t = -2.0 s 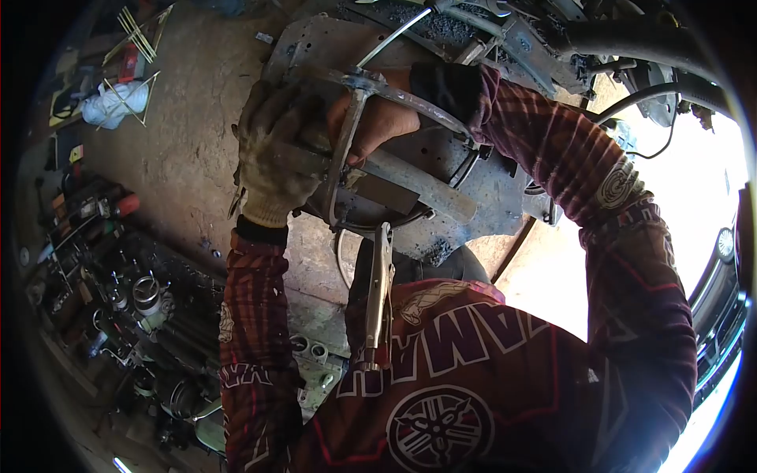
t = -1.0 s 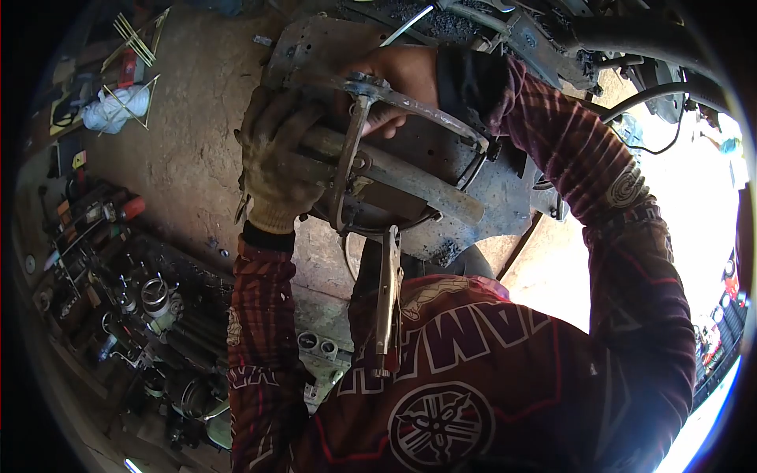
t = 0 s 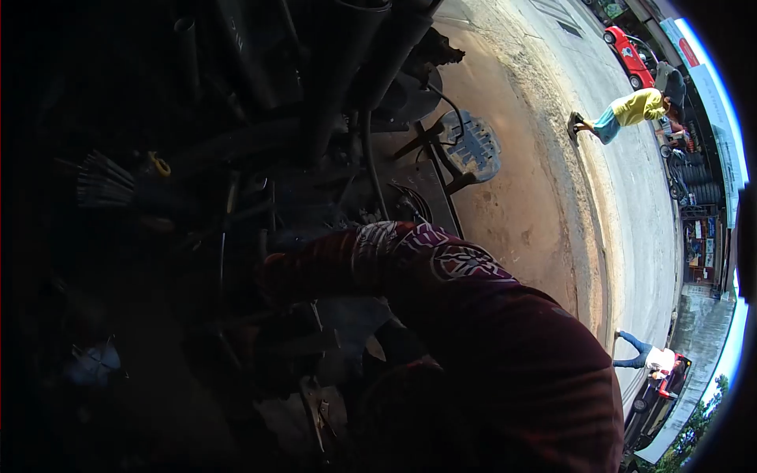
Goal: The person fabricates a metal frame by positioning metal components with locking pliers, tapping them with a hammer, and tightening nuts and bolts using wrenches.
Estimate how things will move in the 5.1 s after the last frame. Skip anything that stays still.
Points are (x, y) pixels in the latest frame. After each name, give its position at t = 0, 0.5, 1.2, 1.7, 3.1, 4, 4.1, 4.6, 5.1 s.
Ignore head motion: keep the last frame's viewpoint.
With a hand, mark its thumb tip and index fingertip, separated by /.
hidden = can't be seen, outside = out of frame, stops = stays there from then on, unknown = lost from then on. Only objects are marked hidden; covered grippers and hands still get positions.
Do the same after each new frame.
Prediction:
left hand: (242, 366)/(213, 357) (235, 365)/(209, 345) (238, 353)/(208, 338) (231, 352)/(208, 338) (227, 350)/(209, 339) (226, 348)/(211, 337) stops
right hand: (245, 346)/(230, 340) (258, 361)/(242, 361) (258, 362)/(241, 362) (259, 362)/(241, 362) (263, 364)/(244, 364) (254, 360)/(244, 361) (249, 361)/(240, 364) (240, 350)/(235, 348) (251, 357)/(233, 355)

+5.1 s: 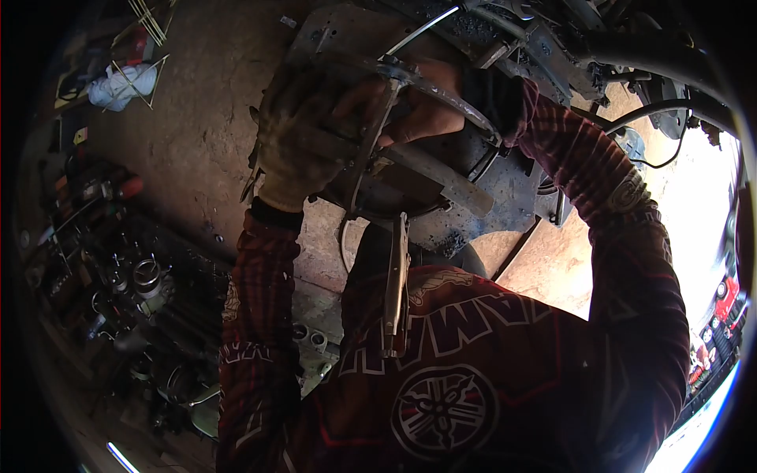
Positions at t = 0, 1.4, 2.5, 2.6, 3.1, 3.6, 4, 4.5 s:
left hand: (353, 113)/(360, 81) (354, 129)/(335, 83) (350, 116)/(338, 85) (352, 125)/(336, 83) (356, 112)/(349, 83) (355, 119)/(349, 84) (405, 90)/(403, 56) (430, 87)/(425, 44)
right hand: (383, 145)/(358, 125) (385, 165)/(352, 141) (386, 164)/(360, 147) (386, 165)/(360, 147) (388, 169)/(357, 149) (446, 42)/(437, 24) (511, 4)/outside (531, 16)/(527, 7)

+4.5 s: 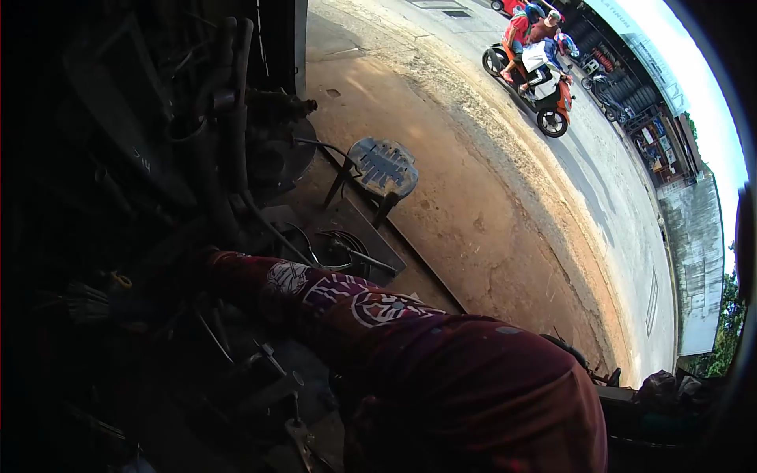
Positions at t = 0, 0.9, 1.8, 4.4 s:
large open-ended wrench: hidden hidden (164, 288) (235, 365)
left hand: (215, 377)/(194, 366) (227, 416)/(198, 406) (234, 417)/(203, 410) (231, 416)/(204, 410)
right hand: (197, 281)/(194, 274) (202, 274)/(193, 266) (170, 258)/(167, 253) (239, 336)/(223, 326)

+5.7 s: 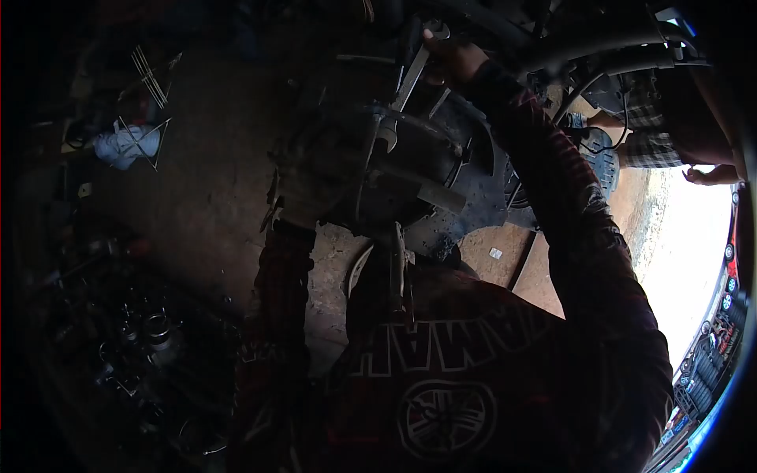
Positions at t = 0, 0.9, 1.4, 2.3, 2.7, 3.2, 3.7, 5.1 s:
large open-ended wrench: (408, 83) (358, 92) (356, 99) (414, 99) (385, 91) (349, 111) (426, 127) (437, 119)
steel hex nut: hidden (371, 168) (372, 161) (378, 157) (372, 158) (371, 164) (378, 168) (384, 159)
left hand: (351, 154)/(340, 124) (347, 151)/(339, 129) (350, 156)/(342, 135) (354, 167)/(342, 130) (354, 161)/(347, 136) (347, 153)/(338, 172) (359, 169)/(342, 133) (352, 166)/(336, 129)
right hand: (422, 33)/(416, 50) (342, 43)/(348, 58) (334, 55)/(342, 67) (433, 50)/(429, 61) (381, 44)/(383, 53) (321, 67)/(332, 78) (464, 84)/(457, 92) (465, 99)/(461, 99)

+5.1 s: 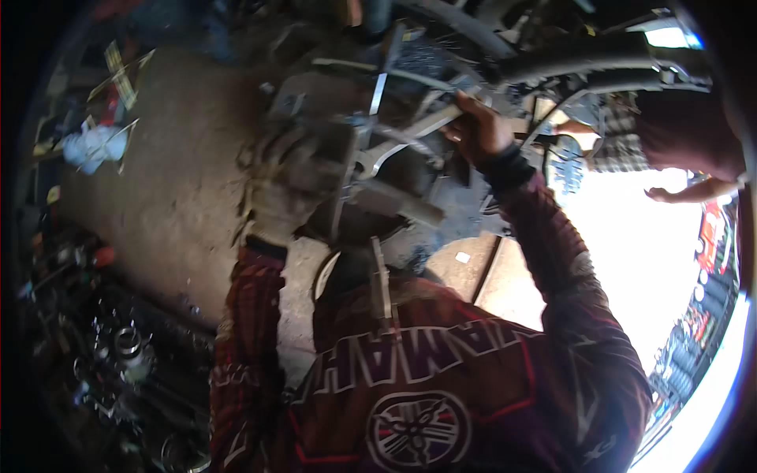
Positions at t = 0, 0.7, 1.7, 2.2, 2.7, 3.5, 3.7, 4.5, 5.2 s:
large open-ended wrench: (416, 130) (360, 101) (382, 110) (409, 111) (358, 102) (430, 101) (436, 115) (372, 108) (374, 81)
left hand: (328, 178)/(314, 139) (329, 172)/(322, 153) (336, 178)/(319, 147) (330, 177)/(315, 140) (345, 181)/(321, 141) (337, 180)/(318, 142) (343, 185)/(320, 143) (342, 179)/(318, 143) (336, 178)/(318, 143)
right hand: (447, 111)/(442, 110) (357, 44)/(355, 51) (396, 61)/(395, 74) (448, 70)/(434, 76) (363, 50)/(354, 59) (474, 88)/(467, 92) (490, 88)/(481, 94) (392, 59)/(383, 64) (412, 48)/(406, 41)

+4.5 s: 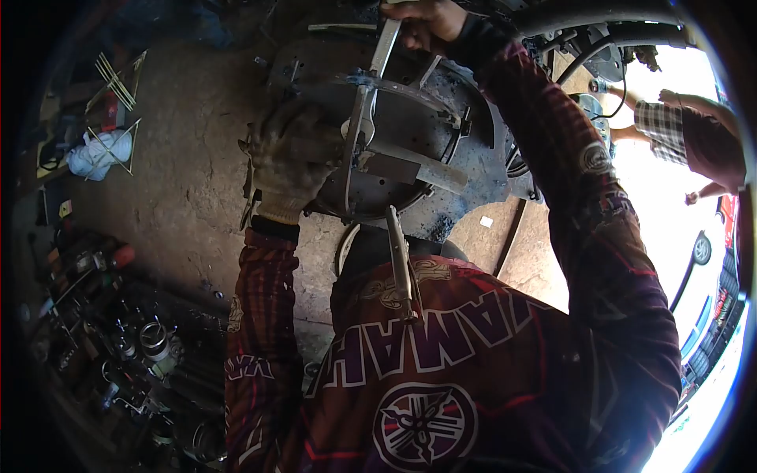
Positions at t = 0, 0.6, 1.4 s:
large open-ended wrench: (377, 69) (375, 40) hidden
left hand: (350, 147)/(319, 110) (343, 146)/(319, 110) (278, 155)/(252, 120)
right hand: (393, 14)/(383, 22) (414, 1)/outside (474, 156)/(495, 119)

